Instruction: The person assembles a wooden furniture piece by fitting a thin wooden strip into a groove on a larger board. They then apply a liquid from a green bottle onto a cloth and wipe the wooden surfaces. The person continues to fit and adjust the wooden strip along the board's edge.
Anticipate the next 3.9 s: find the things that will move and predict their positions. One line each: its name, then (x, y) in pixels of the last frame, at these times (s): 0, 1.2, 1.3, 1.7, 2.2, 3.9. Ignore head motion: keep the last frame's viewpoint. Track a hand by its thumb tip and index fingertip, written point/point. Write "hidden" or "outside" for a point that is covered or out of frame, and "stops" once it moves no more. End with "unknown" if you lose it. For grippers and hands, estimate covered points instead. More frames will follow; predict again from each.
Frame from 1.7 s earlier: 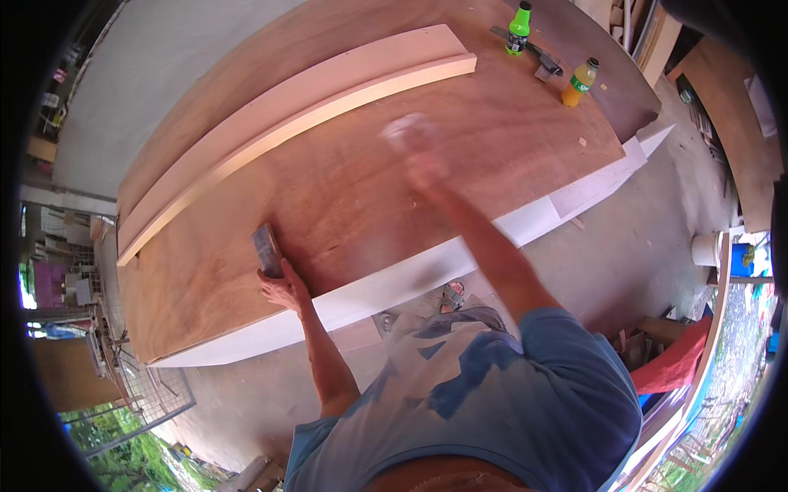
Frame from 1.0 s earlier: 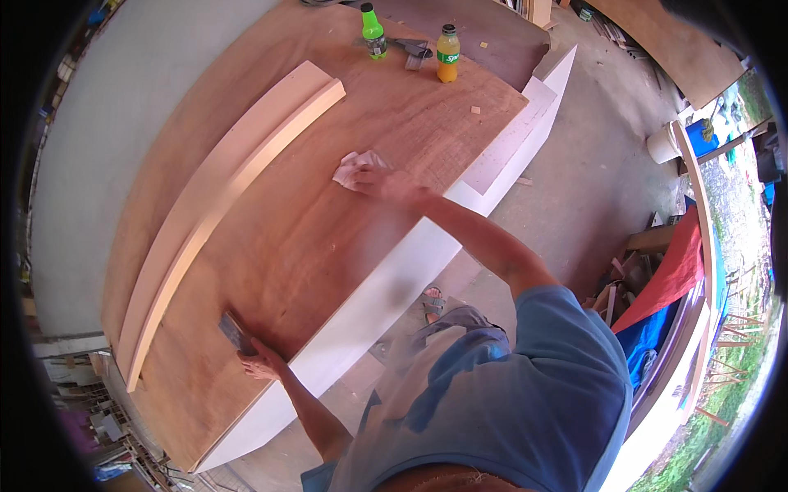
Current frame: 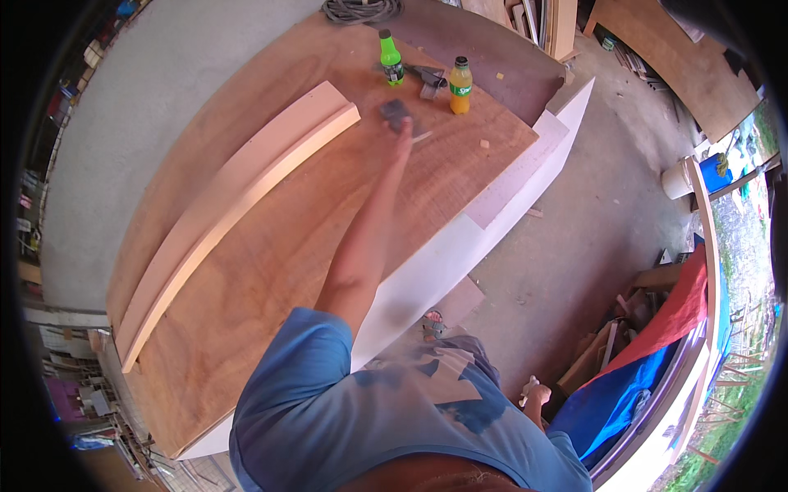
crumpled whitish cloth: (529, 391) (511, 126) (491, 123) (500, 121) (492, 171) hidden
gray rectangular sharpening stone: (396, 117) (440, 110) (440, 110) (440, 110) (440, 110) hidden
left hand: (407, 127)/(389, 125) (340, 275)/(326, 269) (337, 278)/(326, 272) (333, 277)/(323, 271) (341, 301)/(332, 290) outside
right hand: (533, 375)/(530, 386) (507, 132)/(499, 121) (496, 131)/(488, 122) (500, 144)/(496, 140) (538, 283)/(540, 280) (256, 440)/(259, 439)

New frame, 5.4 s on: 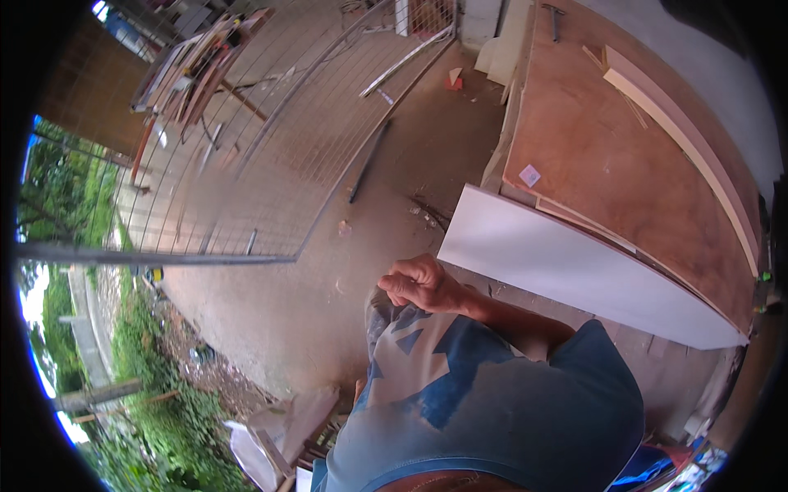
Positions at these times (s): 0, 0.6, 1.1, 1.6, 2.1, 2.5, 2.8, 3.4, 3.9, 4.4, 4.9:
long wooden board with raised edge: (699, 141) (699, 141) (699, 141) (699, 141) (699, 141) (673, 139) (667, 134) (672, 207) (674, 194) (679, 188) (679, 188)
short plywood scrap with white face: (628, 101) (628, 101) (628, 101) (628, 101) (628, 101) (588, 63) (592, 65) (611, 167) (606, 155) (603, 146) (612, 141)
left hand: (365, 354)/(366, 355) (322, 229)/(321, 233) (388, 114)/(386, 119) (475, 57)/(478, 56) (568, 54)/(584, 44) (575, 65)/(592, 59) (578, 60)/(584, 63) (625, 143)/(616, 143) (609, 140)/(615, 137) (607, 137)/(614, 136) (615, 133)/(624, 135)
right hand: (382, 281)/(405, 293) (346, 121)/(346, 112) (511, 81)/(512, 84) (604, 77)/(604, 93) (616, 88)/(619, 124) (607, 113)/(620, 141) (636, 124)/(641, 144) (654, 211)/(655, 231) (643, 210)/(651, 236) unknown

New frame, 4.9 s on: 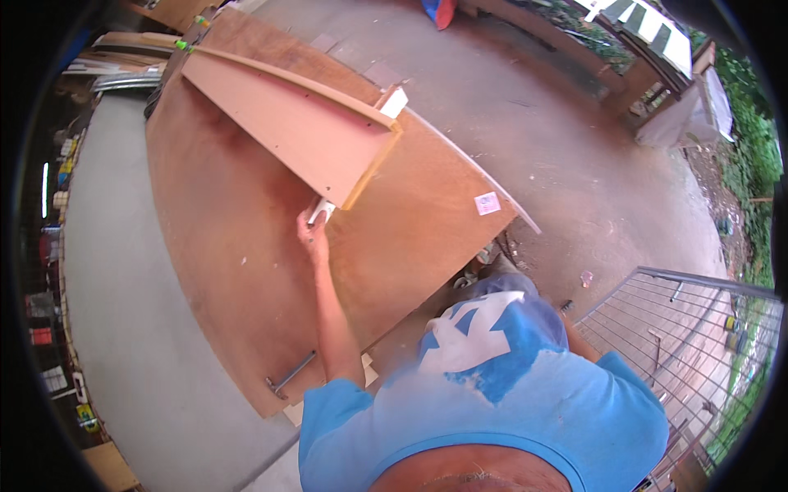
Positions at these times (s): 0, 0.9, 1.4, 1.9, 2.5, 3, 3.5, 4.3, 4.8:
short plywood scrap with white face: (323, 210) (399, 109) stops
thin dark laminate strip with tan printed back: hidden (662, 47) (662, 47) (662, 47) (662, 47) (664, 47) (663, 9) (634, 72) (611, 125)
left hand: (322, 211)/(310, 204) (623, 195)/(624, 185) (704, 140)/(697, 123) (673, 78)/(674, 78) (647, 41)/(646, 41) (661, 59)/(660, 61) (661, 22)/(662, 27) (665, 131)/(659, 119) (631, 136)/(626, 121)
right hand: (546, 312)/(552, 305) (651, 200)/(642, 180) (698, 155)/(696, 130) (676, 92)/(676, 91) (662, 56)/(656, 55) (660, 64)/(660, 65) (688, 37)/(688, 42) (683, 143)/(676, 142) (639, 105)/(615, 101)

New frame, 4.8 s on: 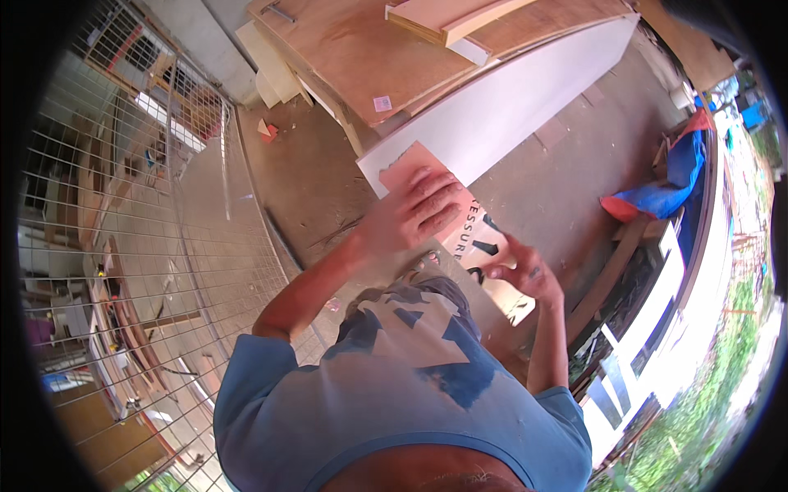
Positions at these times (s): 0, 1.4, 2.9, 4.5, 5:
thin dark laminate strip with tan printed back: (462, 228) (344, 42) (364, 34) (374, 24) (392, 19)
left hand: (438, 215)/(454, 202) (322, 35)/(337, 29) (358, 16)/(385, 20) (344, 8)/(374, 12) (342, 8)/(373, 14)
right hand: (488, 267)/(491, 236) (417, 77)/(423, 73) (420, 58)/(437, 64) (420, 76)/(413, 77) (459, 122)/(456, 121)

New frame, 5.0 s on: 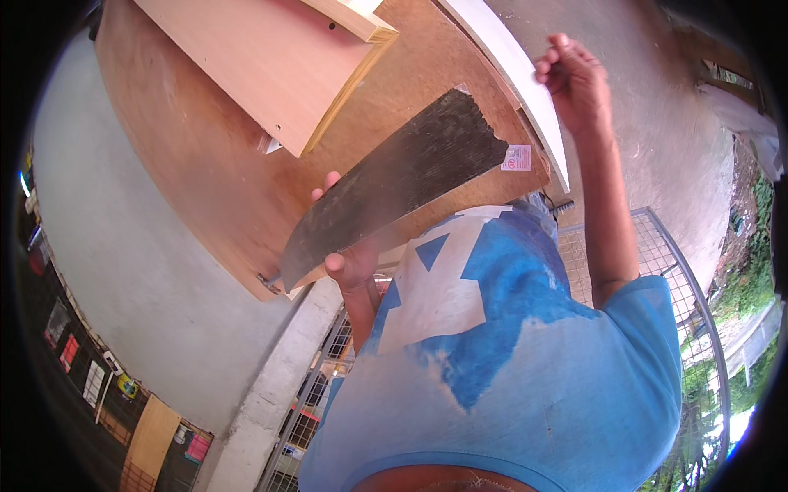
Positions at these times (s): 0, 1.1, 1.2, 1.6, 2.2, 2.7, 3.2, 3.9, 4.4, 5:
thin dark laminate strip with tan printed back: (384, 187) (345, 154) (340, 156) (335, 155) (330, 154) (327, 152) (332, 150) (330, 133) (334, 127) (338, 126)
left hand: (331, 266)/(315, 192) (325, 214)/(318, 157) (320, 207)/(319, 153) (313, 205)/(323, 145) (306, 200)/(321, 142) unknown
right hand: (556, 42)/(545, 42) (406, 88)/(398, 55) (398, 92)/(394, 56) (404, 85)/(400, 51) (405, 78)/(403, 47) (397, 83)/(391, 53) (393, 63)/(419, 34) (401, 49)/(403, 22) (405, 54)/(402, 35) (406, 58)/(401, 39)

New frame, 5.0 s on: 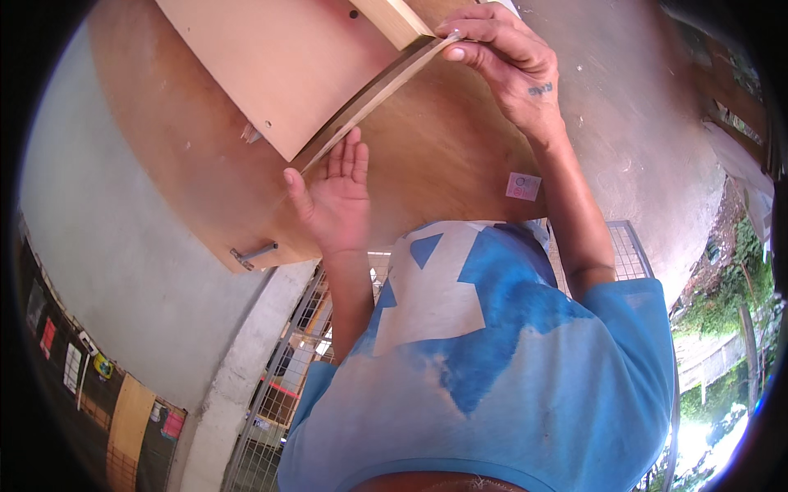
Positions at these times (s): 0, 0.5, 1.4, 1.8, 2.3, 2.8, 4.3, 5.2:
thin dark laminate strip with tan printed back: (339, 125) (335, 130) (342, 124) (341, 120) (341, 127) (336, 125) (335, 119) (324, 149)
right hand: (435, 60)/(434, 38) (436, 60)/(438, 37) (445, 55)/(439, 36) (445, 59)/(445, 20) (430, 53)/(441, 29) (425, 52)/(434, 33) (413, 47)/(433, 26) (455, 44)/(457, 27)

